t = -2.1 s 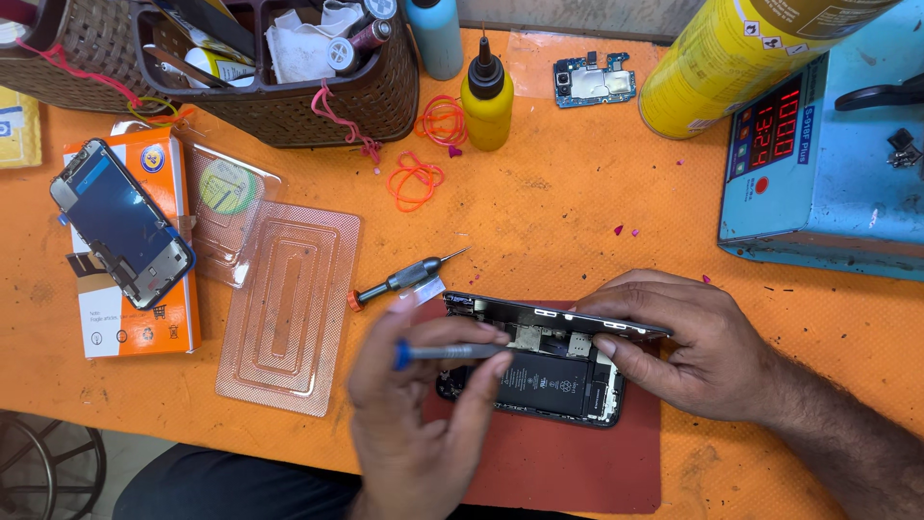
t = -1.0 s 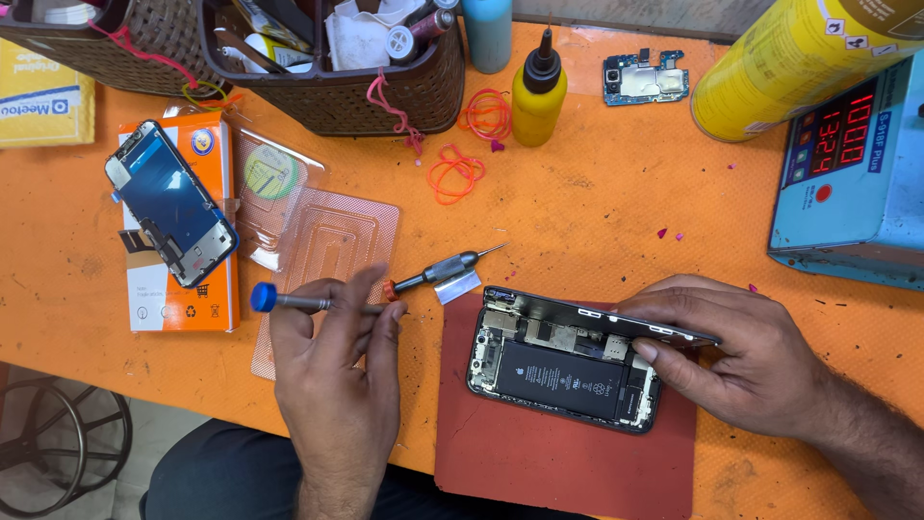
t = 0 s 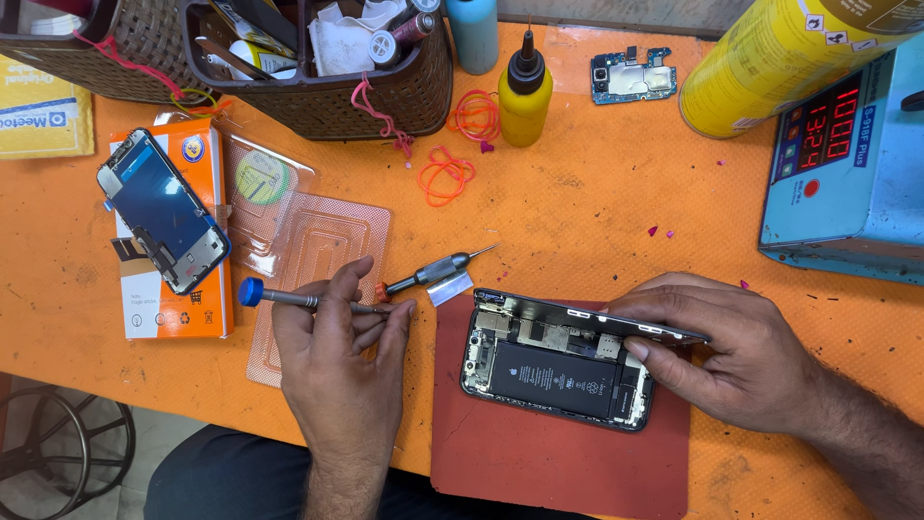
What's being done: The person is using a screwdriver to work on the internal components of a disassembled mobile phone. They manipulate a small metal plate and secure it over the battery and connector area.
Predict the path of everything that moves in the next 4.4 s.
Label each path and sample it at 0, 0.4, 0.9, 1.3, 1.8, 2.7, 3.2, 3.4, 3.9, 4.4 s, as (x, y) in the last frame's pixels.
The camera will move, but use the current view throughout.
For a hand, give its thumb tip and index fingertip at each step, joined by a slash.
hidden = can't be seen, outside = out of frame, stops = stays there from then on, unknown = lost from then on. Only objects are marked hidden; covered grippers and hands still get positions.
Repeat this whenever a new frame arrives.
blue-capped precision screwdriver: (315, 302) (304, 311) (355, 401) (430, 486) (495, 468) (520, 467) (523, 484) (522, 484) (531, 497) (534, 486)
left hand: (399, 309)/(364, 264) (389, 313)/(356, 266) (410, 399)/(213, 397) (484, 445)/(468, 436) (528, 414)/(515, 413) (545, 382)/(539, 373) (547, 385)/(542, 375) (551, 384)/(544, 377) (547, 388)/(543, 378) (549, 381)/(544, 370)

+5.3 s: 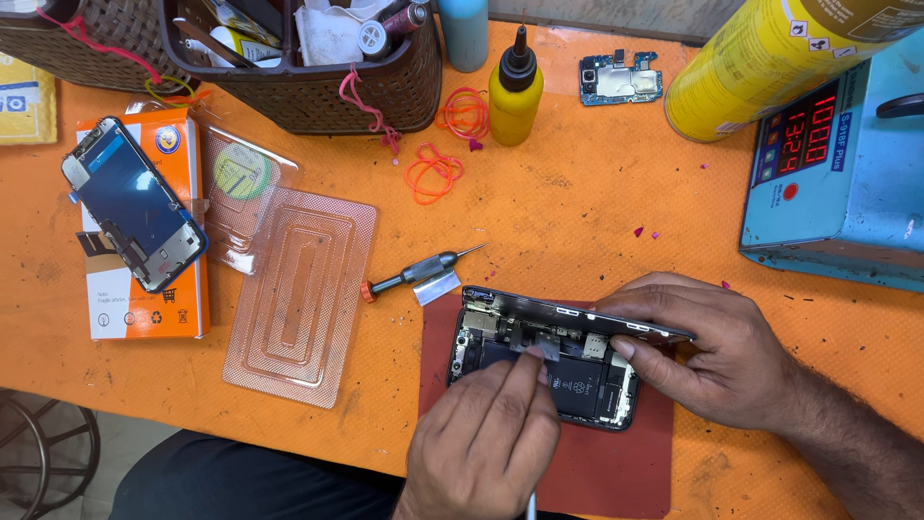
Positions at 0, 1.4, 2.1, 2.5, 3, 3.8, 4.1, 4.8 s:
blue-capped precision screwdriver: (531, 506) (369, 450) (340, 422) (340, 429) (397, 439) (454, 436) (450, 432) (506, 429)
small notched metal plate: (541, 350) (392, 336) stops
left hand: (541, 391)/(534, 386) (393, 381)/(382, 380) (407, 403)/(365, 383) (408, 403)/(390, 390) (461, 417)/(442, 404) (490, 419)/(414, 395) (491, 420)/(390, 402) (542, 411)/(471, 400)
right hand: (621, 349)/(601, 313) (627, 350)/(610, 314) (622, 351)/(603, 318) (621, 348)/(601, 317) (620, 348)/(602, 316) (617, 346)/(597, 313) (617, 346)/(600, 315) (601, 367)/(631, 283)

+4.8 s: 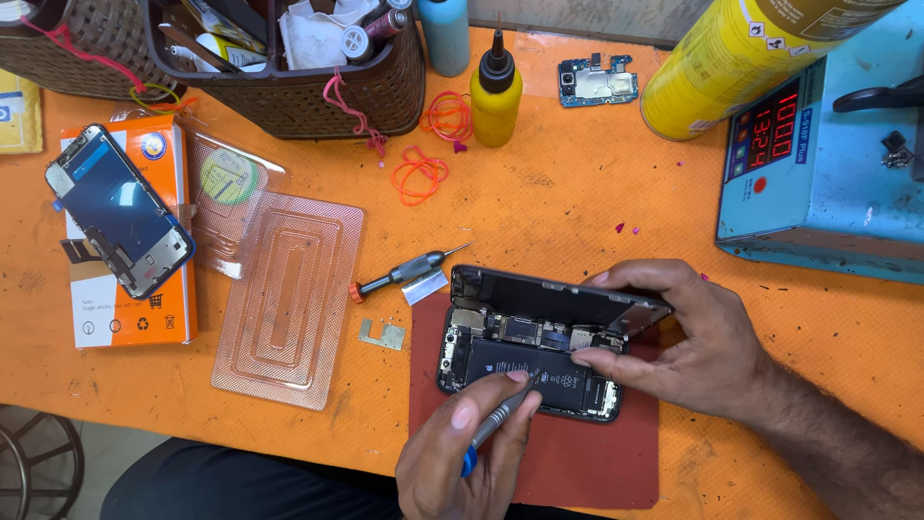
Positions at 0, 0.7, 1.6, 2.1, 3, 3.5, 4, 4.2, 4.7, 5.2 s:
blue-capped precision screwdriver: (495, 419) (522, 385) (539, 383) hidden hidden hidden hidden hidden (524, 357) (346, 360)
left hand: (531, 402)/(460, 389) (545, 376)/(504, 370) (557, 372)/(536, 364) (592, 372)/(612, 313) (586, 389)/(608, 344) (571, 366)/(581, 330) (559, 372)/(583, 339) (565, 365)/(574, 335) (547, 356)/(513, 318) (409, 368)/(369, 340)
right hand: (589, 360)/(615, 277) (573, 353)/(602, 270) (570, 345)/(598, 267) (573, 346)/(596, 266) (574, 346)/(595, 264) (574, 343)/(597, 265) stops

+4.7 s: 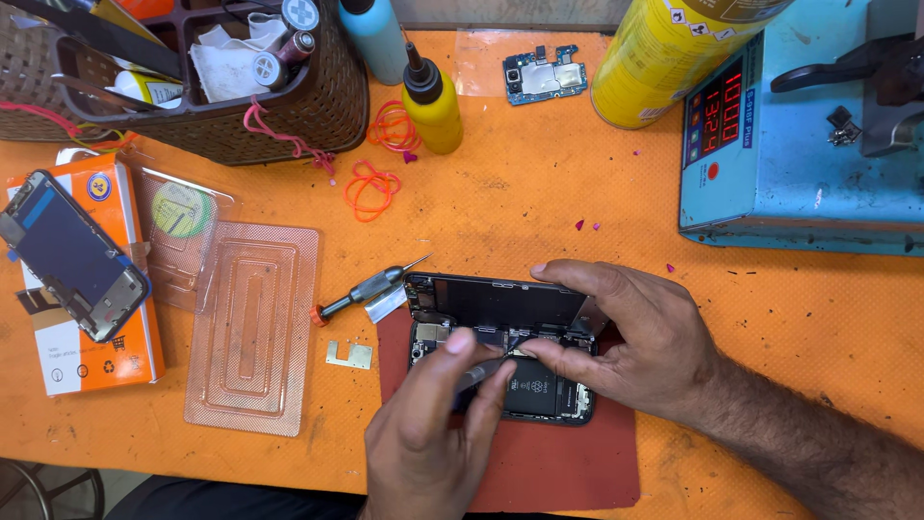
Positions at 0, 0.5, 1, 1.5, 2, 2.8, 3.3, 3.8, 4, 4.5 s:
blue-capped precision screwdriver: (474, 376) (296, 392) (242, 402) (238, 405) (230, 407) (485, 390) (496, 379) (558, 407) (520, 385) (523, 387)
left hand: (505, 369)/(450, 341) (366, 392)/(317, 370) (329, 386)/(286, 360) (339, 388)/(302, 383) (321, 390)/(293, 384) (517, 380)/(441, 384) (524, 381)/(462, 372) (549, 416)/(546, 370) (559, 386)/(559, 345) (566, 445)/(564, 372)

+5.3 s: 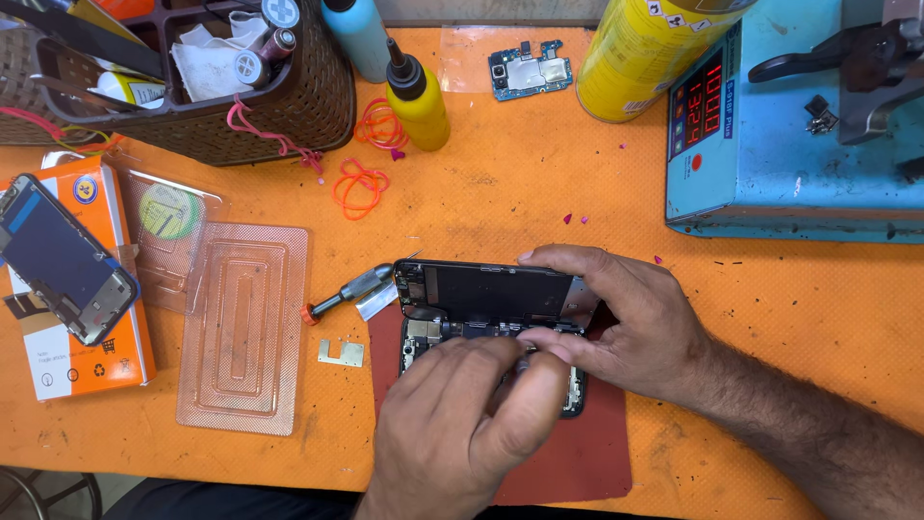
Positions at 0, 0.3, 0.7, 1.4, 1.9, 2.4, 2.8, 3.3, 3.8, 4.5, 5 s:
blue-capped precision screwdriver: (513, 373) (510, 371) (506, 369) (402, 371) (345, 372) (224, 417) (236, 416) (226, 421) (416, 412) (475, 362) (491, 358)
left hand: (547, 390)/(566, 346) (540, 393)/(548, 345) (544, 391)/(558, 341) (518, 358)/(500, 325) (406, 385)/(355, 342) (315, 397)/(256, 372) (327, 394)/(263, 358) (308, 397)/(252, 359) (464, 397)/(339, 391) (503, 351)/(440, 345) (513, 359)/(468, 360)
right hand: (531, 349)/(537, 256) (536, 343)/(536, 257) (530, 355)/(536, 258) (530, 342)/(536, 256) (531, 346)/(539, 260) (543, 344)/(550, 258) (545, 345)/(551, 258) (546, 344)/(549, 259) (535, 346)/(536, 257) (546, 338)/(534, 263) (547, 341)/(540, 285)

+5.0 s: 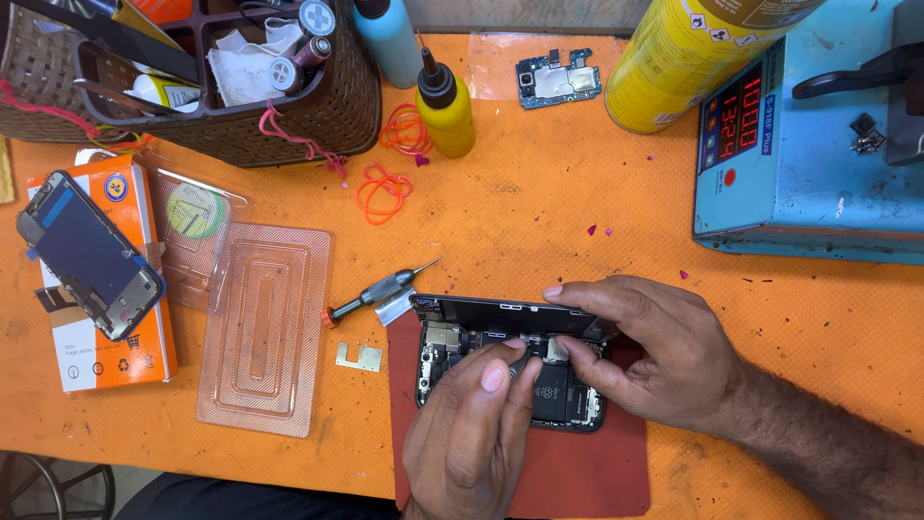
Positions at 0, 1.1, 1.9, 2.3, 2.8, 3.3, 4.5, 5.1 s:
blue-capped precision screwdriver: (514, 368) hidden hidden hidden hidden (503, 362) (244, 414) (242, 428)
left hand: (535, 368)/(494, 371) (554, 382)/(564, 332) (552, 393)/(564, 351) (541, 388)/(557, 350) (542, 360)/(530, 343) (525, 361)/(477, 342) (327, 388)/(265, 363) (323, 396)/(266, 370)

